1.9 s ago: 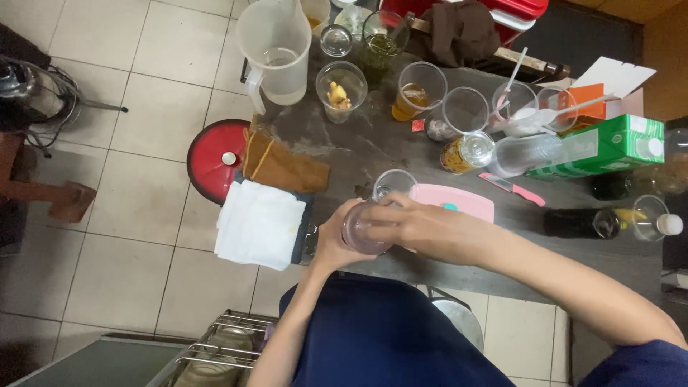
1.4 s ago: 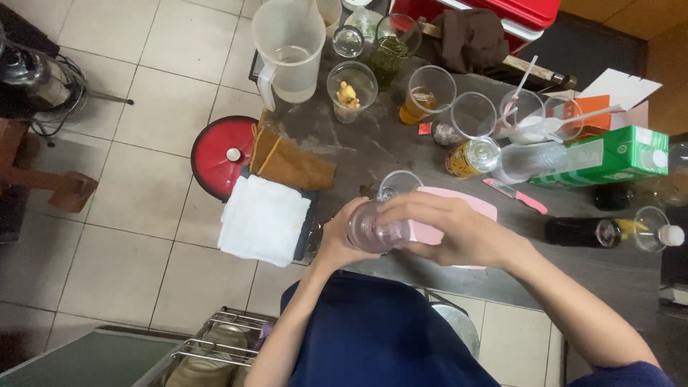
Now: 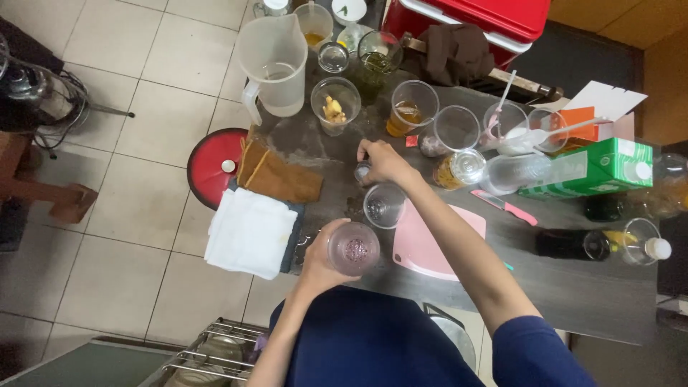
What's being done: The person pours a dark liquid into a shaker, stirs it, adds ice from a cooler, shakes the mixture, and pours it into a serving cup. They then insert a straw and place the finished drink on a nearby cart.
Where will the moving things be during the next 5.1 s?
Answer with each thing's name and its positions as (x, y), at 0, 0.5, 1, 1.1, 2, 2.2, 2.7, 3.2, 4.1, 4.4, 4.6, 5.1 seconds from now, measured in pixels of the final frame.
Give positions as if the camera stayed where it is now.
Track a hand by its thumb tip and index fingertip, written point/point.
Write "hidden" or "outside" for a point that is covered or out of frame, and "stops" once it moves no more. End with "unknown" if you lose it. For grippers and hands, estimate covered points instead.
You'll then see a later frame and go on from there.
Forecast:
translucent shaker body: (346, 250) (348, 250) (346, 249) (347, 249) (348, 244) (351, 246) (362, 211) (258, 187) (257, 190) (255, 192) (260, 194) (279, 190)
domed shaker strainer lid: (354, 248) (357, 248) (353, 246) (353, 246) (368, 248) (387, 248) (401, 197) (254, 168) (244, 178) (247, 172) (253, 180) (301, 173)
left hand: (362, 276)/(345, 221) (368, 272)/(345, 224) (362, 267)/(347, 221) (363, 266)/(348, 221) (372, 269)/(358, 215) (369, 282)/(357, 215) (375, 245)/(345, 179) (286, 207)/(247, 155) (287, 206)/(236, 152) (286, 209)/(241, 162) (288, 211)/(245, 168) (308, 208)/(271, 165)
right hand: (364, 185)/(359, 160) (360, 279)/(358, 217) (336, 279)/(349, 222) (337, 283)/(348, 222) (356, 293)/(361, 212) (377, 298)/(381, 204) (398, 269)/(376, 147) (271, 217)/(232, 141) (263, 213)/(215, 149) (266, 218)/(220, 152) (270, 221)/(224, 151) (304, 222)/(292, 132)

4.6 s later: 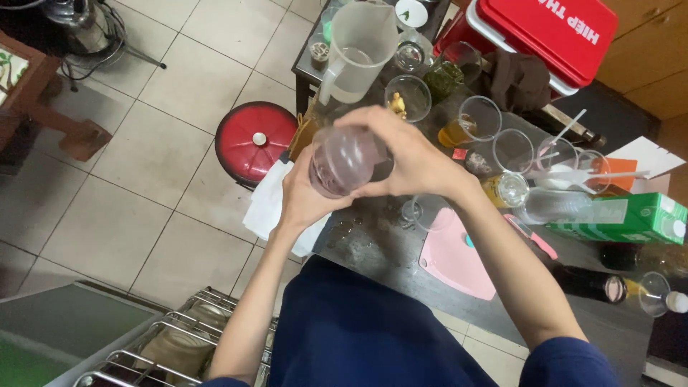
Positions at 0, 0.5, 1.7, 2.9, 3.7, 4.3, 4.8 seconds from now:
translucent shaker body: (332, 172) (351, 172) (344, 181) (413, 198) (415, 199) (418, 184) (431, 174)
domed shaker strainer lid: (349, 156) (394, 160) (424, 163) (435, 165) stops
clear plastic serving cup: (427, 211) (427, 211) (427, 211) (427, 211) (428, 217) (443, 217) (453, 217)
left hand: (355, 194)/(324, 143) (373, 196)/(351, 146) (362, 204)/(334, 157) (414, 226)/(423, 168) (406, 215)/(438, 177) (400, 207)/(459, 174) (410, 198)/(484, 178)
right hand: (353, 199)/(335, 122) (385, 207)/(400, 119) (404, 180)/(437, 149) (418, 244)/(462, 215) (410, 233)/(441, 198) (425, 234)/(454, 194) (435, 232)/(468, 195)

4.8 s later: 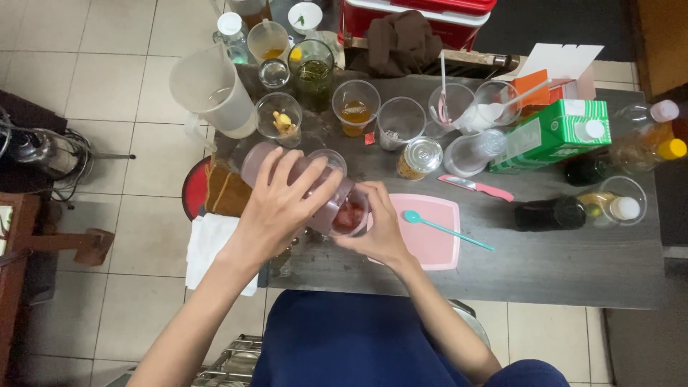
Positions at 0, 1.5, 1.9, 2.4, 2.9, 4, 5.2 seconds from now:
translucent shaker body: (296, 187) (332, 140) (339, 151) (340, 189) (322, 209) (267, 176) (381, 155)
left hand: (299, 214)/(337, 174) (350, 173)/(388, 199) (352, 183)/(392, 207) (358, 212)/(368, 230) (329, 226)/(322, 178) (291, 195)/(245, 159) (389, 187)/(373, 126)
right hand: (336, 235)/(350, 188) (334, 227)/(354, 167) (337, 217)/(356, 170) (332, 241)/(357, 199) (337, 246)/(359, 197) (340, 232)/(363, 192) (354, 253)/(379, 204)

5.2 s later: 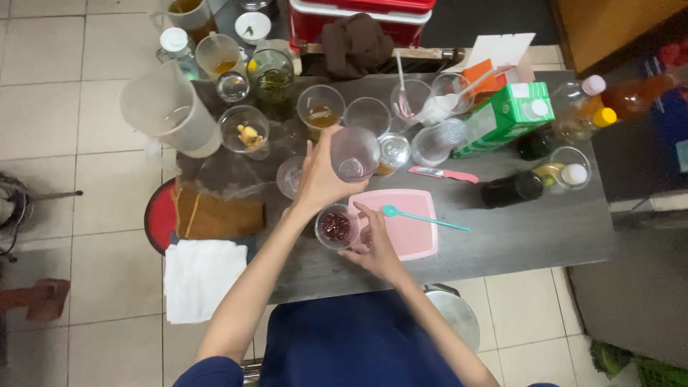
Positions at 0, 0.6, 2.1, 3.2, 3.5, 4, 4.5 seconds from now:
folded tan-brown cloth: (217, 215) (217, 215) (219, 209) (224, 209) (211, 214) (267, 211) (267, 256)
left hand: (366, 186)/(343, 129) (359, 188)/(342, 132) (226, 220)/(196, 204) (238, 212)/(211, 195) (200, 237)/(184, 222) (172, 282)/(151, 282) (240, 268)/(240, 253)
right hand: (340, 256)/(357, 204) (360, 251)/(362, 212) (235, 236)/(226, 211) (258, 231)/(242, 209) (245, 227)/(229, 218) (267, 245)/(266, 227) (256, 282)/(252, 255)

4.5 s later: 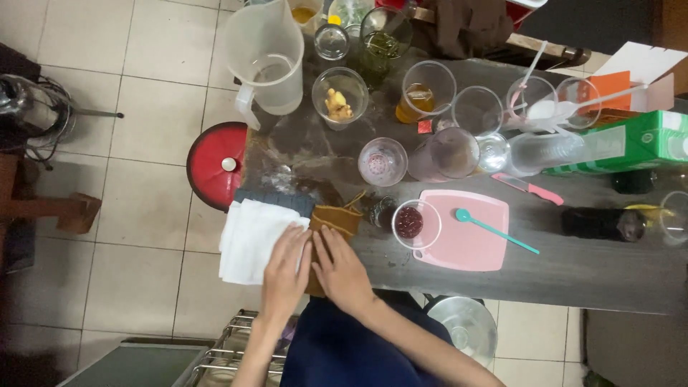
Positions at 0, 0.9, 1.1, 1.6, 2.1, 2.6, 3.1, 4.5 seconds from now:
clear plastic serving cup: (415, 224) (415, 224) (415, 224) (415, 224) (411, 226) (411, 224) (448, 243) (443, 271)
folded tan-brown cloth: (332, 239) (338, 233) (350, 228) (365, 220) (363, 229) stops
clear plastic straw: hidden hidden hidden hidden hidden hidden (687, 133) (661, 105)
left hand: (307, 247)/(308, 231) (353, 252)/(343, 223) (362, 245)/(354, 216) (392, 252)/(380, 218) (429, 250)/(397, 205) (425, 235)/(405, 208) (461, 259)/(444, 217) (452, 294)/(444, 241)
right hand: (315, 262)/(316, 234) (411, 297)/(401, 283) (435, 293)/(428, 278) (546, 226)/(544, 231) (529, 125)/(537, 104) (526, 105)/(523, 108) outside outside/(676, 87)

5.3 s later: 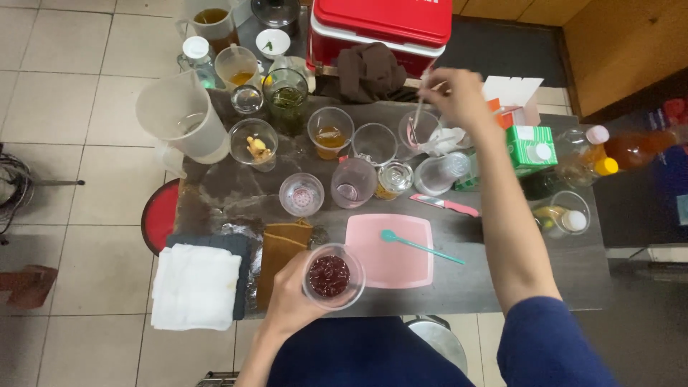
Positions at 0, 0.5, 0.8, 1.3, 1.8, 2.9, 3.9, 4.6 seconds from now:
clear plastic serving cup: (332, 276) (347, 262) (343, 267) (331, 264) (330, 266) (337, 255) (338, 251) (337, 260)
long white straw: (420, 102) (492, 139) (479, 158) (437, 226) (372, 251) (352, 240) stops
left hand: (350, 295)/(331, 249) (369, 282)/(345, 233) (368, 288)/(339, 234) (354, 286)/(326, 233) (357, 290)/(327, 235) (363, 280)/(342, 222) (359, 279)/(337, 217) (358, 285)/(336, 226)
right hand: (421, 93)/(422, 95) (551, 115)/(547, 100) (539, 136)/(533, 123) (461, 223)/(453, 224) (380, 249)/(367, 254) (359, 233)/(352, 225) (356, 232)/(348, 224) (357, 232)/(354, 220)

